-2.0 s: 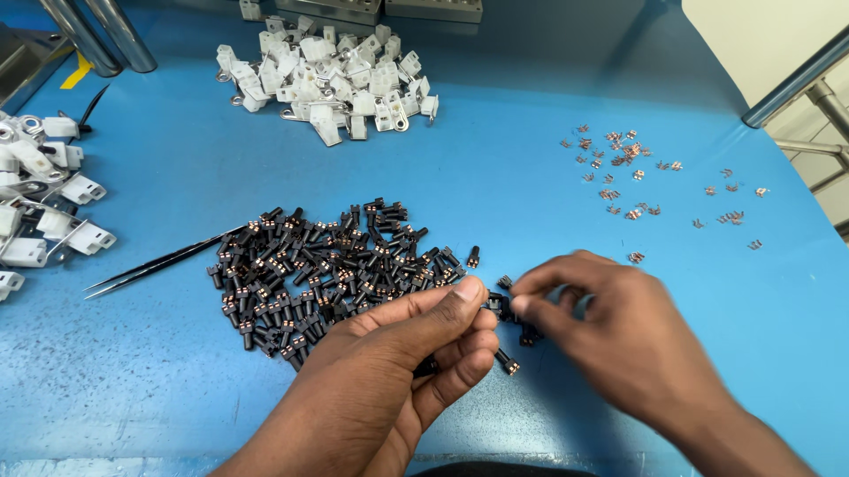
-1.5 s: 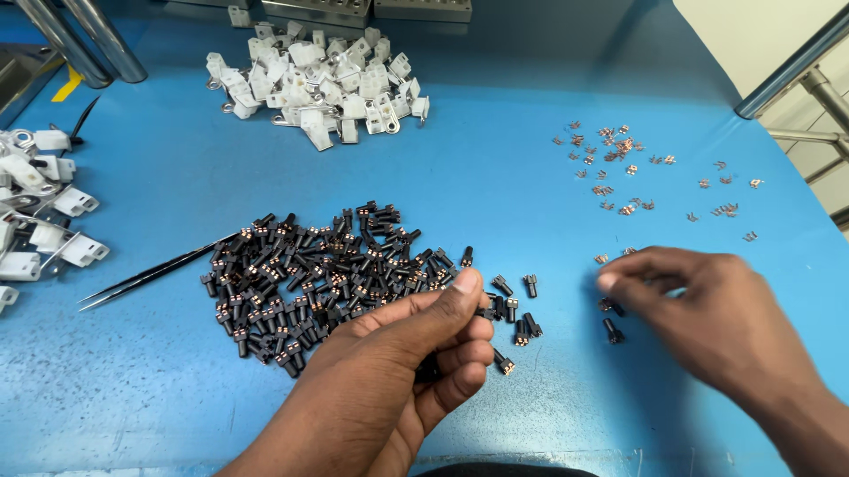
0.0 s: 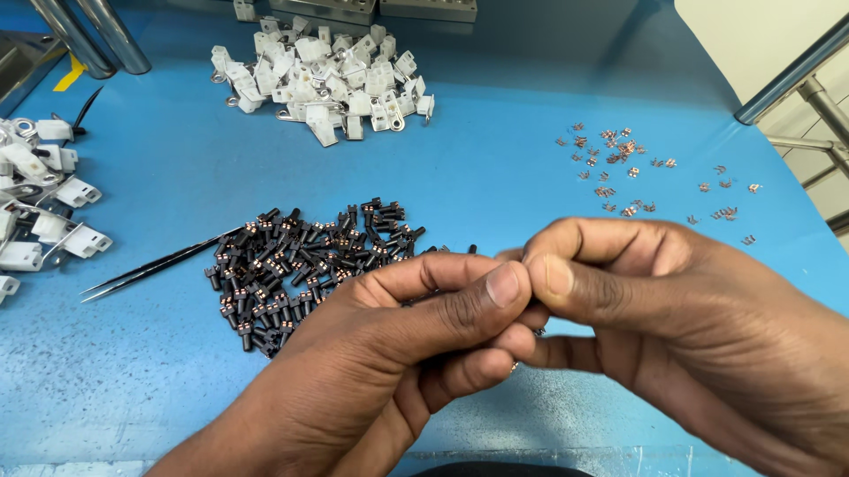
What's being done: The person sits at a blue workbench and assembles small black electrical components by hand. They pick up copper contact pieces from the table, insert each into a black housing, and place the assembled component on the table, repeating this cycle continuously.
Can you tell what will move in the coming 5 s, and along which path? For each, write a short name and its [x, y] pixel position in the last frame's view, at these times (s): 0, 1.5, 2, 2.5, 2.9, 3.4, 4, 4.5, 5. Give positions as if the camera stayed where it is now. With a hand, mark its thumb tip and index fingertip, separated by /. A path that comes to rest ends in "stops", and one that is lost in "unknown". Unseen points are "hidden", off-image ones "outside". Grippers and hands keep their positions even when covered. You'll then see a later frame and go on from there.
black plastic housing: hidden hidden [511, 256] [541, 300] [603, 330] stops
black plastic housing: hidden hidden hidden hidden hidden hidden [481, 325] [484, 312] [487, 297]
left hand: [484, 278]/[499, 294] [478, 267]/[504, 299] [475, 262]/[506, 259] [501, 296]/[491, 330] [450, 310]/[473, 308] [456, 291]/[472, 298] [462, 304]/[477, 310] [480, 342]/[491, 342] [559, 385]/[536, 370]
right hand: [554, 254]/[524, 299] [598, 266]/[598, 265] [559, 225]/[526, 245] [585, 270]/[547, 282] [642, 264]/[649, 261] [711, 306]/[722, 296] [671, 299]/[676, 288] [632, 273]/[631, 260] [590, 237]/[589, 222]

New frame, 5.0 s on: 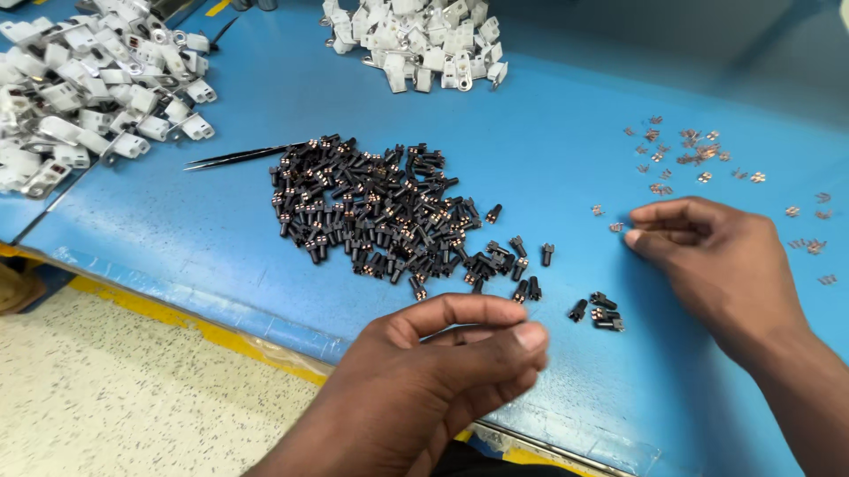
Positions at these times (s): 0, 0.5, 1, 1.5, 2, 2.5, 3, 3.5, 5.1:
black plastic housing: [483, 235] [485, 213] [418, 163] hidden hidden hidden hidden hidden hidden
black plastic housing: hidden hidden hidden hidden hidden hidden [529, 184] [515, 200] hidden
copper contact piece: [617, 227] [563, 205] [466, 168] hidden hidden hidden hidden hidden hidden
copper contact piece: [597, 209] [597, 209] [597, 209] [597, 209] [597, 209] [577, 200] [547, 186] [530, 203] hidden
left hand: [524, 328]/[516, 320] [451, 210]/[480, 226] [378, 160]/[423, 176] [394, 198]/[428, 218] [432, 241]/[456, 250] [486, 221]/[500, 255] [495, 173]/[515, 214] [490, 178]/[510, 219] outside
right hand: [630, 231]/[636, 218] [629, 217]/[625, 221] [470, 166]/[480, 135] [407, 213]/[428, 176] [598, 281]/[619, 263] [606, 220]/[610, 218] [572, 171]/[537, 192] [539, 165]/[498, 192] [634, 270]/[611, 293]

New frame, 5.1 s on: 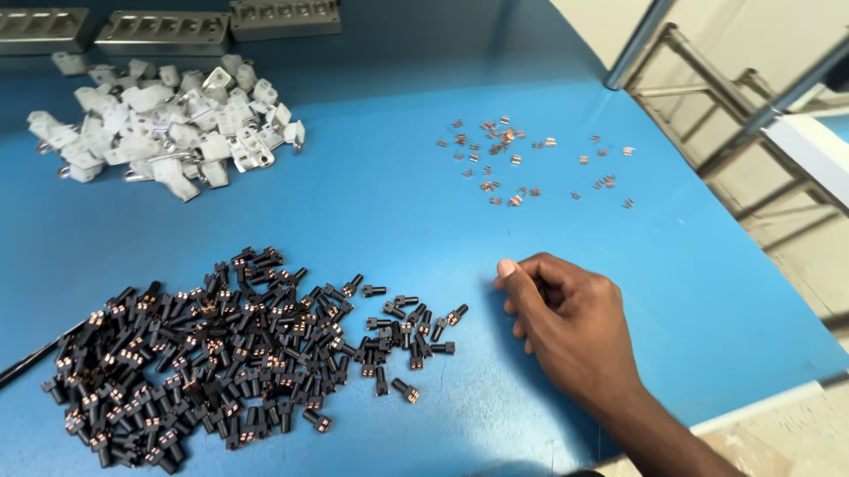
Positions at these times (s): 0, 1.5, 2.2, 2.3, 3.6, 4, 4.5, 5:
handful of black housings: hidden [241, 441] outside outside [429, 381] [407, 377] [418, 342] [418, 325]
black plastic housing: hidden hidden hidden hidden hidden hidden [461, 284] [457, 249]
copper contact piece: hidden hidden hidden [547, 248] [521, 268] hidden hidden hidden
copper contact piece: hidden hidden hidden hidden hidden [518, 250] [513, 234] [475, 247]
left hand: outside [275, 336]/[316, 351] [300, 361]/[340, 361] [309, 361]/[350, 358] [471, 284]/[494, 281] [389, 282]/[409, 315] [425, 259]/[451, 282] [421, 237]/[445, 252]
right hand: [505, 273]/[498, 298] [310, 353]/[328, 325] [557, 205]/[541, 179] [559, 218]/[548, 194] [537, 245]/[499, 258] [512, 278]/[508, 293] [525, 235]/[514, 237] [507, 244]/[487, 234]

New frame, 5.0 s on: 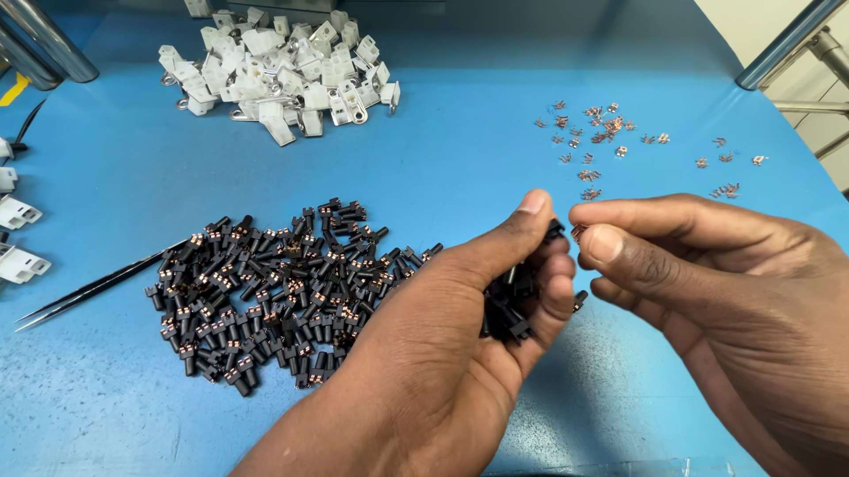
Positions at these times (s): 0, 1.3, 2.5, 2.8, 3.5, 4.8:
handful of black housings: [508, 302] [474, 363] [487, 382] [456, 362] [486, 385] [465, 362]
black plastic housing: [553, 232] [572, 301] [572, 301] [572, 301] hidden hidden
black plastic housing: hidden hidden [589, 293] [583, 350] hidden hidden
black plastic housing: hidden hidden hidden hidden [527, 335] [560, 276]
copper contact piece: [578, 232] [578, 304] hidden hidden hidden hidden
copper contact piece: hidden hidden hidden hidden [571, 218] [597, 283]
left hand: [531, 208]/[550, 230] [477, 312]/[499, 322] [569, 316]/[577, 306] [565, 371]/[535, 381] [504, 309]/[532, 333] [527, 273]/[551, 292]
right hand: [620, 233]/[592, 221] [630, 280]/[635, 277] [633, 255]/[593, 285] [609, 325]/[582, 340] [641, 213]/[621, 205] [619, 260]/[589, 269]

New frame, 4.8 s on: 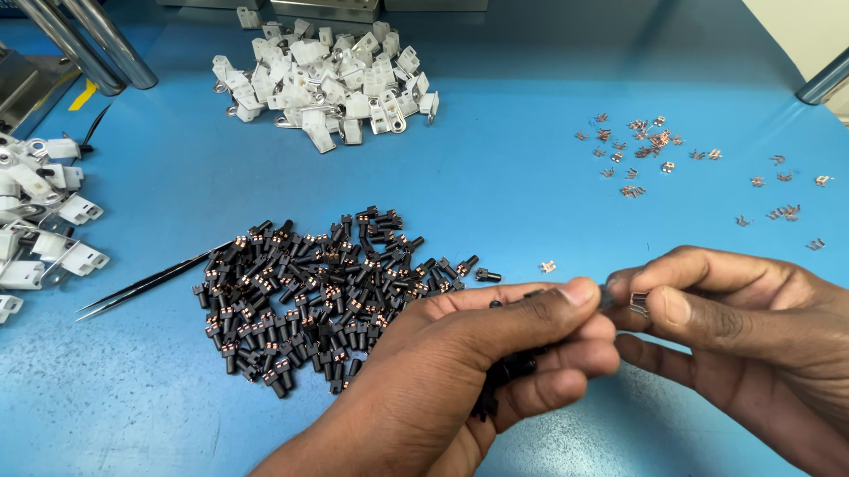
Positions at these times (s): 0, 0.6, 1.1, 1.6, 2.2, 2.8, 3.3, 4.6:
handful of black housings: [501, 380] [484, 418] [494, 338] [496, 341] [501, 394] [486, 332] [488, 326] [481, 353]
black plastic housing: [605, 297] [634, 363] hidden hidden hidden hidden hidden hidden
black plastic housing: hidden hidden [517, 299] [542, 259] [600, 302] [601, 316] hidden hidden
copper contact piece: [547, 266] [547, 266] [547, 266] [578, 281] [615, 299] hidden hidden hidden
left hand: [571, 292]/[594, 313] [583, 345]/[595, 383] [496, 288]/[533, 302] [514, 248]/[527, 277] [567, 287]/[590, 310] [587, 327]/[590, 350] [579, 313]/[565, 361] [484, 275]/[518, 274]
right hand: [665, 282]/[631, 289] [651, 347]/[625, 336] [639, 304]/[653, 284] [572, 243]/[562, 247] [642, 281]/[620, 278] [639, 348]/[631, 325] [633, 330]/[602, 316] [658, 263]/[616, 274]

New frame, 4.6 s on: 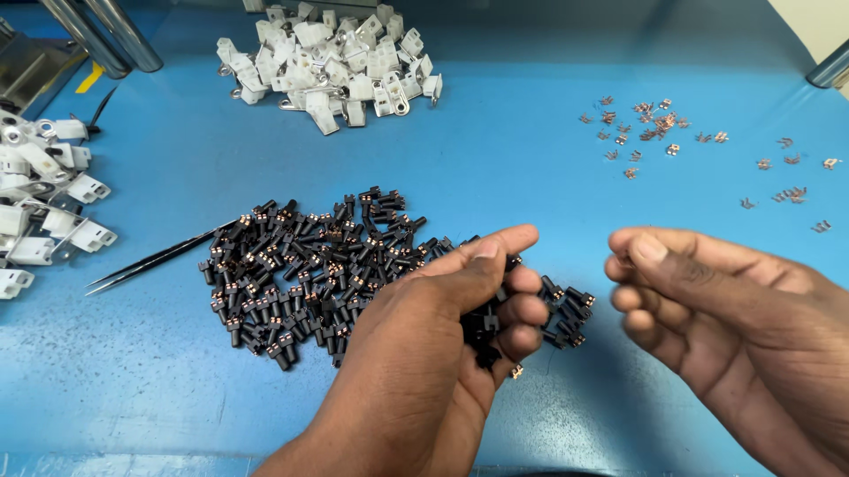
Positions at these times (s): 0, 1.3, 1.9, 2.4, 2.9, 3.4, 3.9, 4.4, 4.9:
handful of black housings: [482, 329] [455, 325] [488, 323] [499, 368] [451, 297] [477, 299] [496, 331] [487, 350] [480, 341]
black plastic housing: hidden hidden [509, 282] [570, 251] [589, 284] hidden hidden hidden hidden
black plastic housing: hidden hidden hidden hidden hidden [499, 250] [561, 235] [551, 243] [574, 225]
copper contact piece: [630, 172] [630, 172] [653, 209] [617, 244] hidden hidden hidden hidden hidden
copper contact piece: [612, 155] [612, 155] [612, 155] [612, 155] [612, 155] [612, 155] [601, 140] [573, 241] hidden
left hand: [485, 251]/[519, 252] [452, 260]/[471, 279] [481, 268]/[509, 270] [535, 249]/[560, 255] [541, 274]/[534, 318] [475, 230]/[499, 257] [525, 218]/[542, 255] [514, 223]/[549, 261] [478, 248]/[499, 284]
right hand: [660, 242]/[618, 255] [680, 229]/[665, 256] [675, 203]/[661, 211] [670, 237]/[622, 236] [610, 265]/[579, 263] [622, 142]/[634, 149] [612, 150]/[610, 158] [611, 217]/[563, 237] [586, 232]/[585, 234]

